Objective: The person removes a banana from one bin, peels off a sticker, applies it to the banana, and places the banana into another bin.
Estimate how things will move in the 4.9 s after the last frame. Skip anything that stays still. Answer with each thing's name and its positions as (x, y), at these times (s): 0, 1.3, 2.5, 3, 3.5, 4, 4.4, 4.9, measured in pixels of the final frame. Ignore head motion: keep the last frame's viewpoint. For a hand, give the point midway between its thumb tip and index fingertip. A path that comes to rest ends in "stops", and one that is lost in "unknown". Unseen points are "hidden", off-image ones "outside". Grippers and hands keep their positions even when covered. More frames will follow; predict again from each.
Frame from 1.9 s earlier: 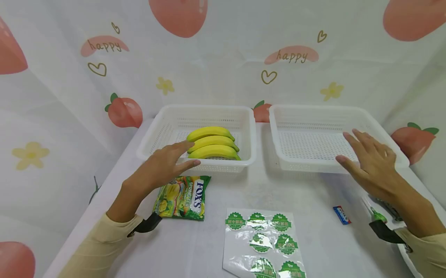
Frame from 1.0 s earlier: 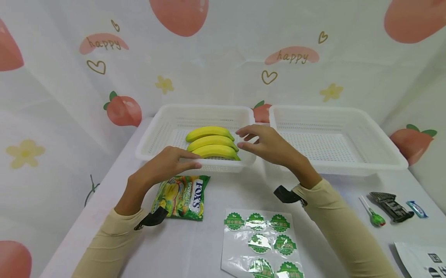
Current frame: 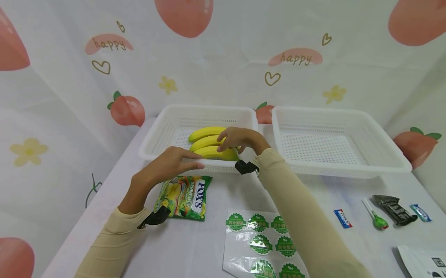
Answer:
yellow banana: (215, 152) (226, 131) (266, 189) (262, 186) stops
left hand: (201, 165) (201, 164) (203, 163) (228, 200) (235, 223) (233, 224) (237, 220) (240, 217)
right hand: (215, 148) (243, 138) (280, 194) (276, 190) (275, 185) (256, 205) (243, 226) (241, 226)

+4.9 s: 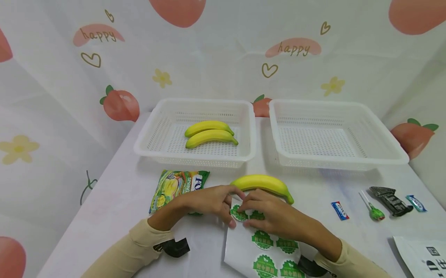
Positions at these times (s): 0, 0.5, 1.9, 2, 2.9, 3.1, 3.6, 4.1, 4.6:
round green sticker: (239, 213) (240, 213) (258, 179) (259, 179) (259, 181) (260, 182) (258, 183) (257, 185) (256, 186)
left hand: (238, 213) (234, 221) (252, 180) (254, 180) (251, 185) (253, 185) (256, 185) (256, 186) (256, 189)
right hand: (239, 222) (247, 217) (266, 179) (267, 179) (261, 180) (257, 184) (256, 186) stops

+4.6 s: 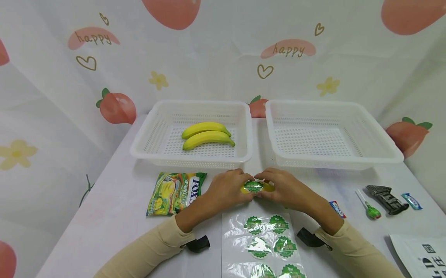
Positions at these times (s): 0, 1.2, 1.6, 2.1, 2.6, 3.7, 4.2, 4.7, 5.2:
yellow banana: (259, 187) (262, 193) (261, 192) (273, 195) (317, 155) (314, 142) (311, 153) (305, 154) (305, 154)
round green sticker: (254, 187) (259, 192) (256, 190) (272, 194) (319, 155) (310, 139) (306, 150) stops
left hand: (253, 189) (284, 163) (287, 156) (284, 156) (283, 156) (285, 157) stops
right hand: (255, 190) (263, 195) (262, 194) (277, 197) (325, 159) (317, 145) (318, 152) (317, 145) (310, 148)

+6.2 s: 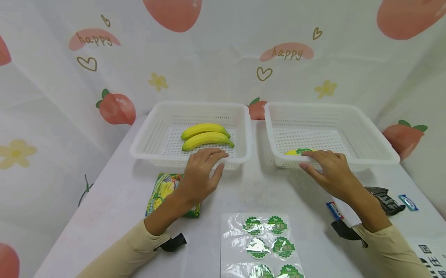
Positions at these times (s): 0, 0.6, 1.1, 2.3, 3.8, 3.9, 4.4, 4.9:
yellow banana: (208, 138) (208, 138) (208, 138) (208, 138) (203, 137) (203, 134) (211, 126) (244, 151)
left hand: (224, 162) (209, 159) stops
right hand: (302, 161) (295, 158) (253, 142) (210, 129) (214, 139) (214, 136) (226, 129) (261, 158)

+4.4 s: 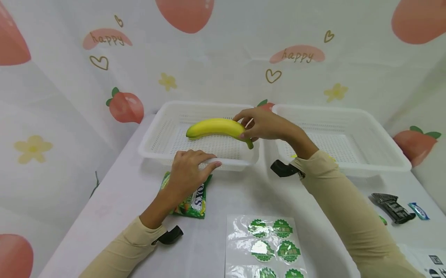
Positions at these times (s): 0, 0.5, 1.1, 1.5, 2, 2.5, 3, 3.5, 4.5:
yellow banana: (220, 127) (253, 153) (263, 185) stops
round green sticker: (259, 228) (259, 228) (259, 228) (259, 228) (259, 228) (259, 228) (258, 224) (257, 216) (259, 204)
glossy white sheet of green stickers: (263, 250) (263, 250) (263, 250) (263, 250) (263, 250) (263, 250) (259, 245) (258, 238) (261, 238)
left hand: (216, 162) (214, 161) (216, 161) (217, 161) (245, 212) (242, 228) (243, 222) (243, 212) (248, 223)
right hand: (234, 130) (270, 160) (277, 191) (274, 191) (273, 190) (273, 190) (271, 187) (258, 216) (267, 208)

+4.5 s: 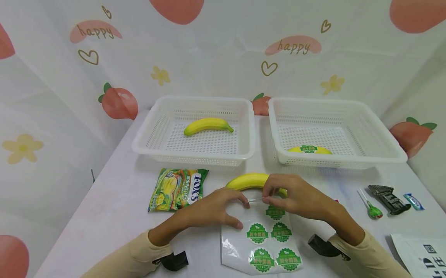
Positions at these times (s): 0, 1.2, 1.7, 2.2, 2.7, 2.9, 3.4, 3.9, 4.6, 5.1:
yellow banana: (256, 181) (256, 181) (258, 181) (258, 181) (258, 180) (258, 181) (258, 182) (258, 184) (271, 183) (261, 187)
round green sticker: (256, 200) (258, 177) (255, 178) (254, 179) (255, 179) (255, 181) (254, 182) (253, 184) stops
left hand: (245, 219) (252, 177) (253, 176) (249, 183) (252, 181) (251, 182) (250, 184) (250, 187) (276, 171) (287, 152)
right hand: (263, 204) (264, 178) (260, 179) (257, 180) (253, 182) (251, 183) (256, 187) (255, 188) (258, 189) (260, 188)

